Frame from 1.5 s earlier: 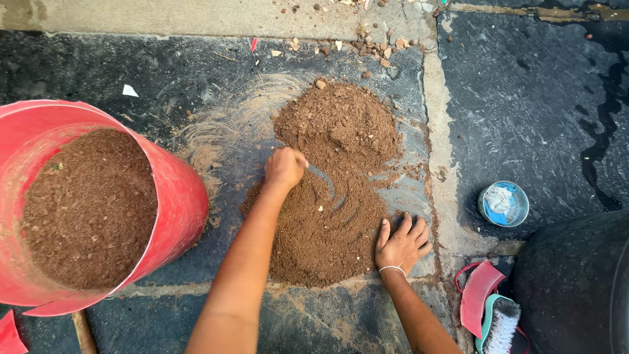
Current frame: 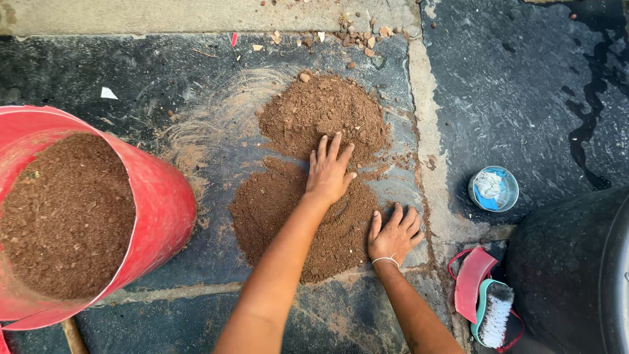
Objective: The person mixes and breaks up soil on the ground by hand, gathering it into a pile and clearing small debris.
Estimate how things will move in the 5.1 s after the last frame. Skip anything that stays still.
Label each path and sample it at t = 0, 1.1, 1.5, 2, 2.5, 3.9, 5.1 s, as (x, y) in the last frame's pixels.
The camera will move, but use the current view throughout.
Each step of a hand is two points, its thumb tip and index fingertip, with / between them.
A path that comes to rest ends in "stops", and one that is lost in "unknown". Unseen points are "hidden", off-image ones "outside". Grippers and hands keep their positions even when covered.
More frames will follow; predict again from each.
left hand: (353, 179)/(352, 147) (318, 173)/(324, 165) (324, 174)/(321, 166) (284, 101)/(281, 90) (338, 190)/(338, 170) (314, 172)/(324, 157) (342, 178)/(345, 169)

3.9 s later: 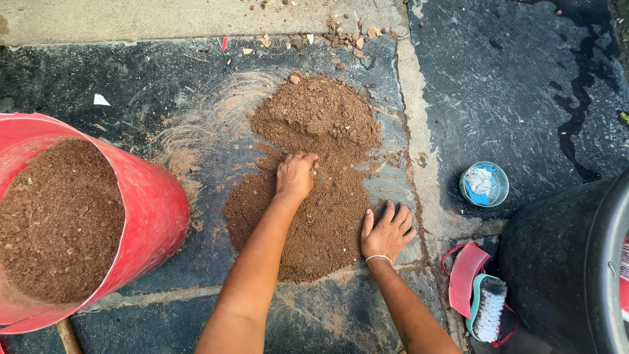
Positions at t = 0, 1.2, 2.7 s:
left hand: (305, 174)/(314, 158) (332, 178)/(336, 169) (285, 122)/(283, 112)

